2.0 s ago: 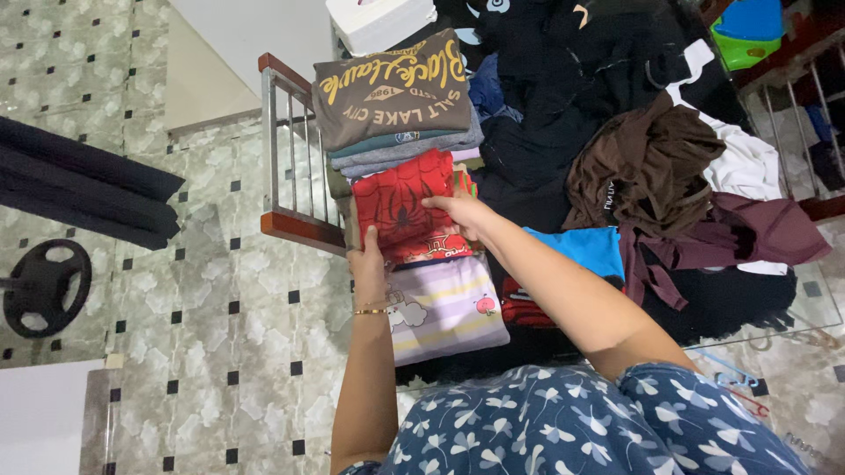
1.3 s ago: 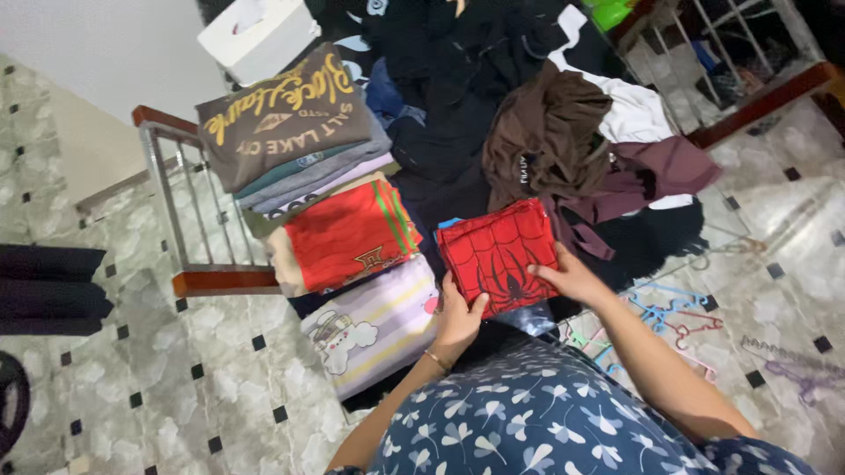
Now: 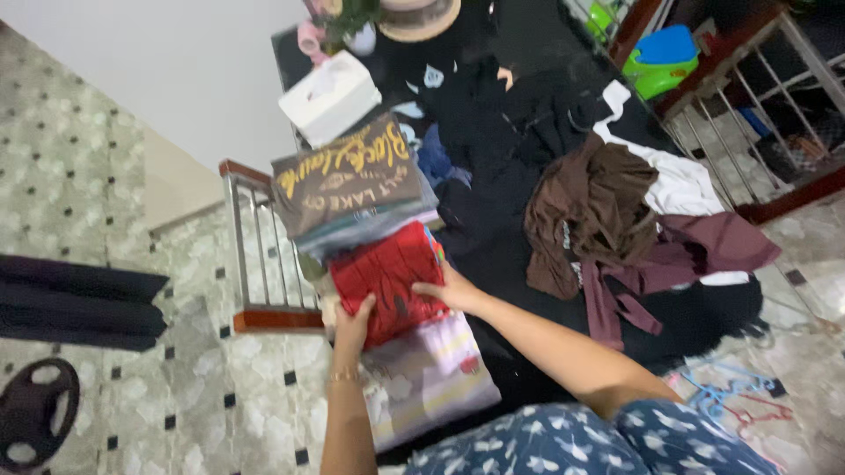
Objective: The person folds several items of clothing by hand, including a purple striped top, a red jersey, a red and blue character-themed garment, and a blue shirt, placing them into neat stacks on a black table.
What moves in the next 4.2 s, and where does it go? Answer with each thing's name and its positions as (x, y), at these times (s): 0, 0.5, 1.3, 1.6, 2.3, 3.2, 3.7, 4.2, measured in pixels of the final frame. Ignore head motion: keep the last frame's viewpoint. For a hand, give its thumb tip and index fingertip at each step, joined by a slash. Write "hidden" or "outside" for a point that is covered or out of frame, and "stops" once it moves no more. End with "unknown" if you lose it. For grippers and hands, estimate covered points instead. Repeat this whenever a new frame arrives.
red Spider-Man garment: (388, 281) (399, 296) stops
black garment: (492, 198) (492, 198) (603, 286) (611, 307) (603, 295) (595, 299) (590, 308) (564, 299)
left hand: (373, 300)/(356, 292) (388, 273)/(348, 261) (576, 266)/(570, 251) (608, 284)/(598, 267) (568, 294)/(572, 267) (572, 283)/(557, 267) (545, 278)/(595, 289) (542, 296)/(547, 282)
right hand: (413, 288)/(412, 262) (480, 204)/(491, 181) (624, 290)/(635, 258) (625, 291)/(625, 279) (634, 277)/(649, 261) (621, 293)/(616, 279) (621, 288)/(600, 279) (621, 277)/(607, 279)

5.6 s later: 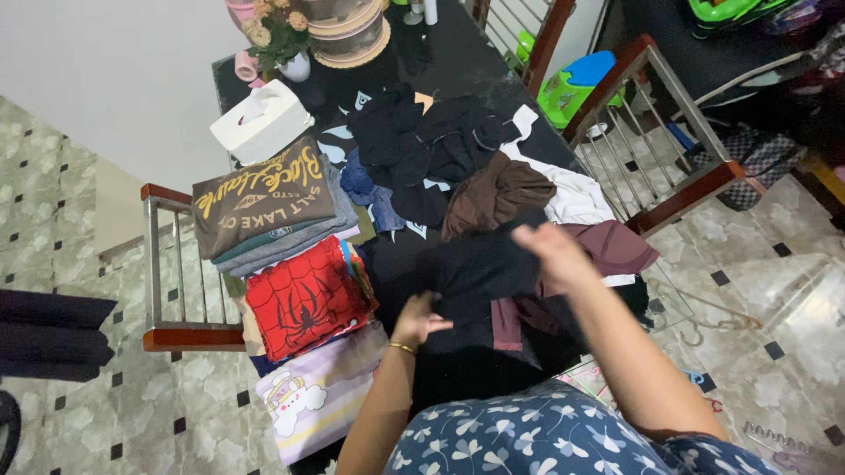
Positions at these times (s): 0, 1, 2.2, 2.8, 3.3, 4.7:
black garment: (478, 274) (458, 283) (461, 288) (459, 266) (462, 309) (447, 256)
left hand: (432, 290)/(434, 292) (453, 287)/(457, 268) (422, 280)/(442, 282) (356, 260)/(365, 248) (469, 274)/(469, 249) (390, 200)/(368, 189)
right hand: (523, 233)/(527, 242) (488, 265)/(486, 262) (494, 274)/(481, 260) (576, 215)/(583, 198) (460, 290)/(444, 218) (520, 189)/(545, 161)

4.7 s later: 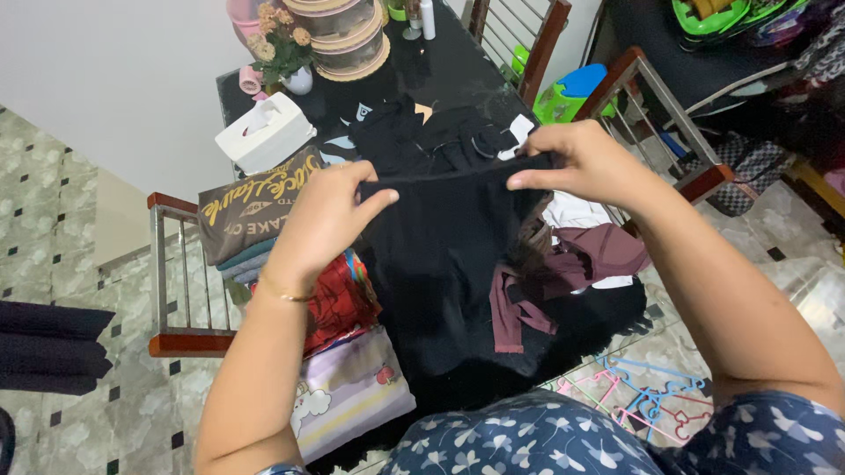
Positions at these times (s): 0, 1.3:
black garment: (446, 251) (480, 220)
left hand: (391, 196)/(369, 186) (453, 211)/(422, 178)
right hand: (515, 186)/(538, 160) (485, 195)/(471, 154)

